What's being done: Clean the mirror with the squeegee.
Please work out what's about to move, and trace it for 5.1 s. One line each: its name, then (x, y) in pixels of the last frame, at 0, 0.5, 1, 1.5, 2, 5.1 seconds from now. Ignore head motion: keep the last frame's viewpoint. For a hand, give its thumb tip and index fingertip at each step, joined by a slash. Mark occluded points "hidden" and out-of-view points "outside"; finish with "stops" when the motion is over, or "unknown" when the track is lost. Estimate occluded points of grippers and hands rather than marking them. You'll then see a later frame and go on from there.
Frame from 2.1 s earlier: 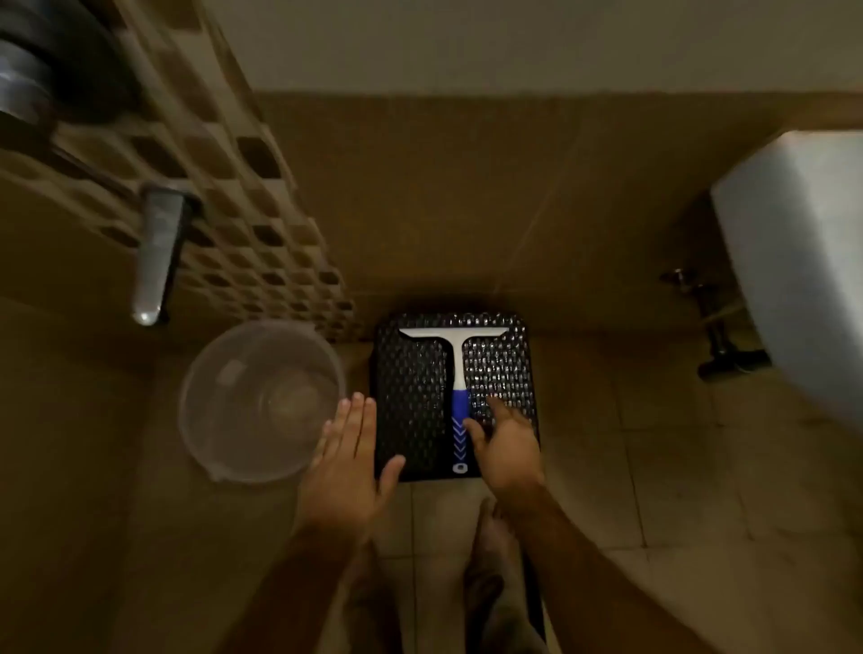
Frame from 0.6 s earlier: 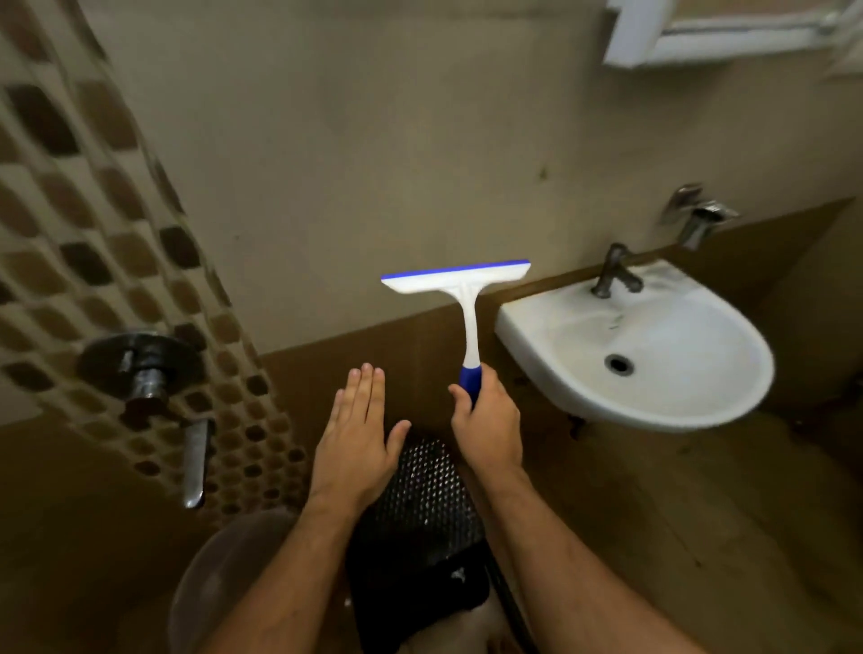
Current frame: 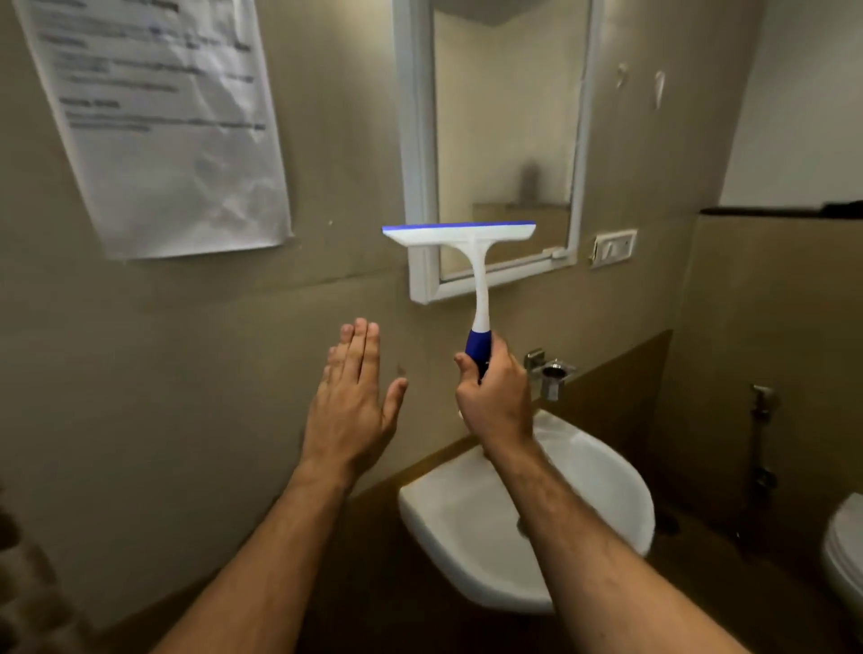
white squeegee with blue handle: (481, 307) (559, 100) (553, 13) (521, 10) (523, 29) hidden
left hand: (401, 376)/(369, 323) (449, 87)/(426, 23) outside outside (405, 7)/outside (399, 31)/(420, 68)
right hand: (459, 351)/(481, 329) (547, 137)/(547, 136) (548, 25)/(534, 36) (511, 15)/(502, 29) (518, 38)/(504, 44) unknown

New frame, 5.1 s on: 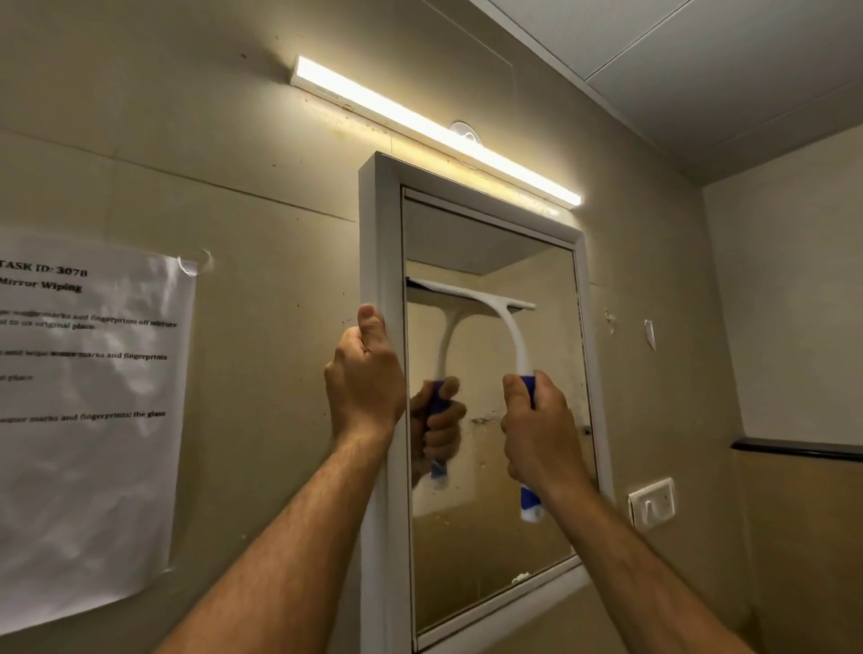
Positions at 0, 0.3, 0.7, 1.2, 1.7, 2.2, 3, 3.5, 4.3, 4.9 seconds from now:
white squeegee with blue handle: hidden (517, 311) (517, 316) (515, 341) (522, 357) (527, 377) (526, 359) (517, 354) (529, 404) (532, 416)
left hand: (360, 306)/(389, 338) (360, 307)/(388, 343) (362, 305)/(389, 344) (362, 306)/(386, 331) (361, 312)/(365, 316) (361, 311)/(387, 325) (365, 309)/(393, 332) (365, 311)/(390, 332) (366, 312)/(394, 331) (361, 343)/(356, 344)

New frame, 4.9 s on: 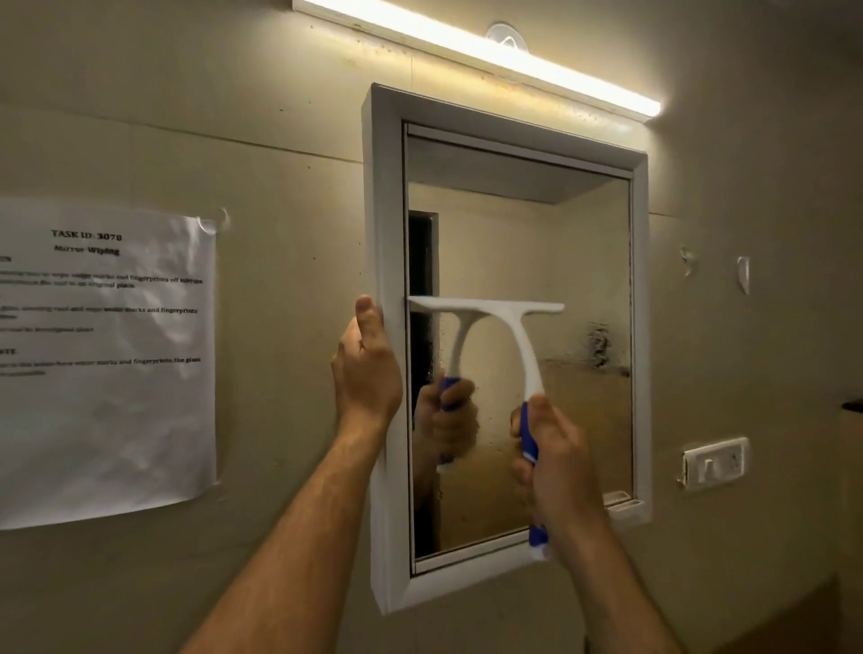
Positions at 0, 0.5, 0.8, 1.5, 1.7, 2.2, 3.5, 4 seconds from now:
white squeegee with blue handle: (533, 379) (535, 411) (537, 386) (531, 437) (538, 451) (534, 492) (536, 529) (532, 549)
left hand: (359, 299)/(367, 297) (362, 323)/(367, 319) (366, 326)/(366, 320) (365, 329)/(364, 325) (363, 328)/(366, 322) (364, 329)/(365, 323) (362, 329)/(363, 319) (362, 331)/(364, 326)
right hand: (538, 390)/(507, 428) (543, 424)/(512, 466) (545, 397)/(518, 438) (535, 455)/(510, 496) (543, 469)/(517, 513) (539, 515)/(510, 549) (541, 553)/(515, 589) (536, 578)/(511, 611)

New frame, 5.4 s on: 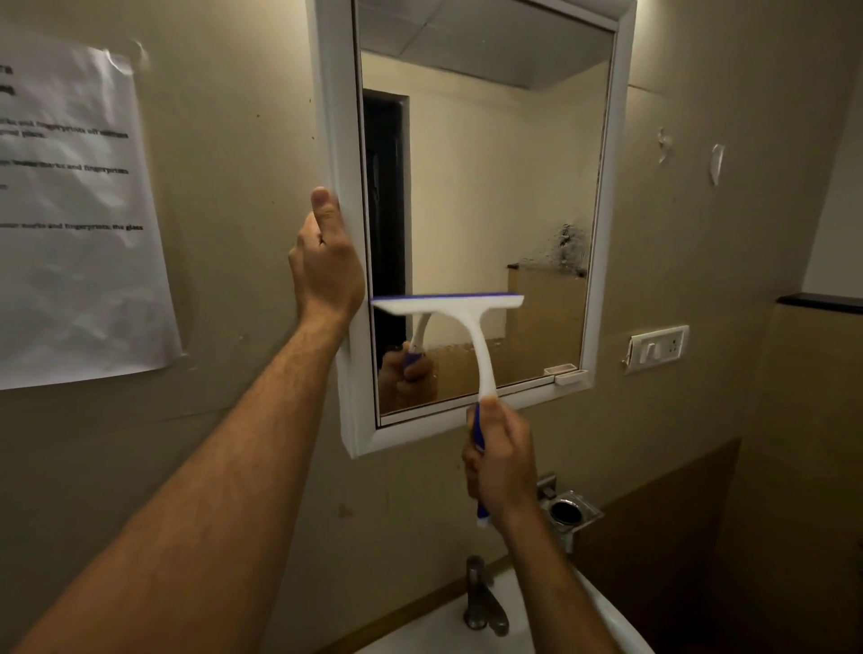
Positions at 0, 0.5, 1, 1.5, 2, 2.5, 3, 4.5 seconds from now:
white squeegee with blue handle: (485, 378) (485, 411) (479, 425) (488, 462) (486, 460) (489, 472) (491, 475) (562, 79)
left hand: (313, 194)/(323, 194) (316, 196)/(344, 225) (313, 231)/(354, 247) (319, 253)/(345, 303) (319, 255)/(342, 306) (317, 254)/(347, 302) (319, 253)/(342, 304) outside/(330, 50)
right hand: (486, 397)/(468, 428) (483, 428)/(464, 459) (478, 448)/(457, 473) (487, 481)/(470, 509) (484, 478)/(469, 508) (487, 486)/(471, 520) (491, 491)/(475, 524) (578, 105)/(541, 124)

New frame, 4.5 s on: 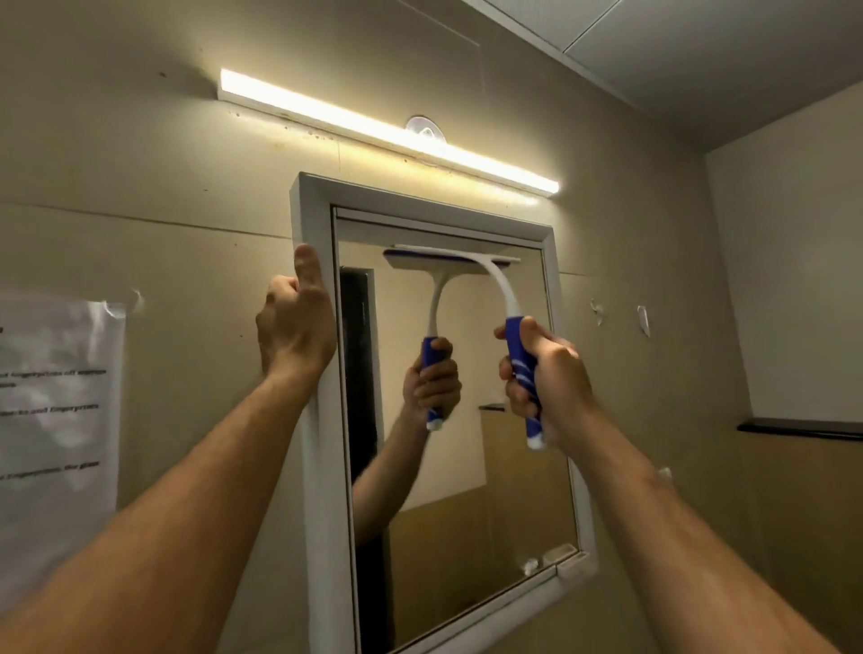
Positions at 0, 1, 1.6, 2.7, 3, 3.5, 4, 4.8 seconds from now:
white squeegee with blue handle: (511, 302) (500, 340) (484, 327) (467, 355) (474, 430) (474, 474) (482, 548) outside
left hand: (298, 244)/(312, 286) (301, 254)/(314, 291) (302, 254)/(315, 290) (292, 258)/(311, 281) (293, 257)/(314, 286) (304, 338)/(327, 367) (306, 430)/(329, 453) (305, 475)/(332, 490)
right hand: (528, 322)/(499, 334) (507, 357)/(476, 391) (494, 344)/(463, 382) (478, 372)/(452, 406) (490, 454)/(456, 487) (492, 508)/(452, 539) (501, 589)/(467, 622) outside

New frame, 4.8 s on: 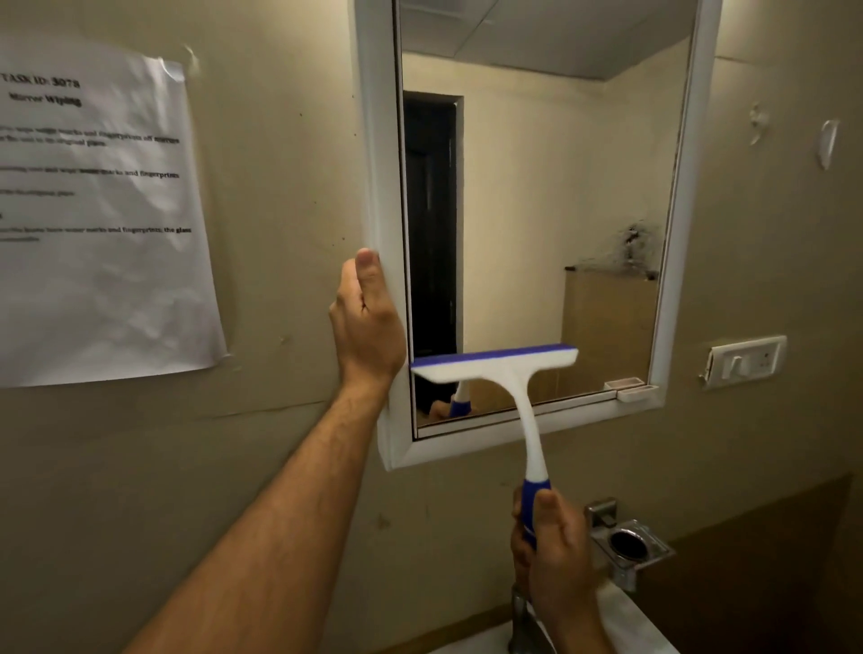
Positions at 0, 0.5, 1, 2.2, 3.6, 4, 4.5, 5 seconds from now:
white squeegee with blue handle: (534, 454) (534, 378) (534, 396) (541, 444) (615, 332) (639, 85) (657, 61) (680, 79)
left hand: (363, 253)/(389, 269) (362, 254)/(388, 270) (360, 257)/(392, 256) (364, 257)/(392, 272) (530, 307)/(535, 337) (545, 150)/(555, 175) (560, 135)/(575, 156) (566, 148)/(577, 174)
right hand: (540, 489)/(507, 507) (545, 417)/(507, 433) (539, 425)/(503, 438) (558, 459)/(515, 488) (630, 333)/(592, 367) (663, 77)/(615, 142) (683, 54)/(633, 120) (705, 73)/(654, 136)

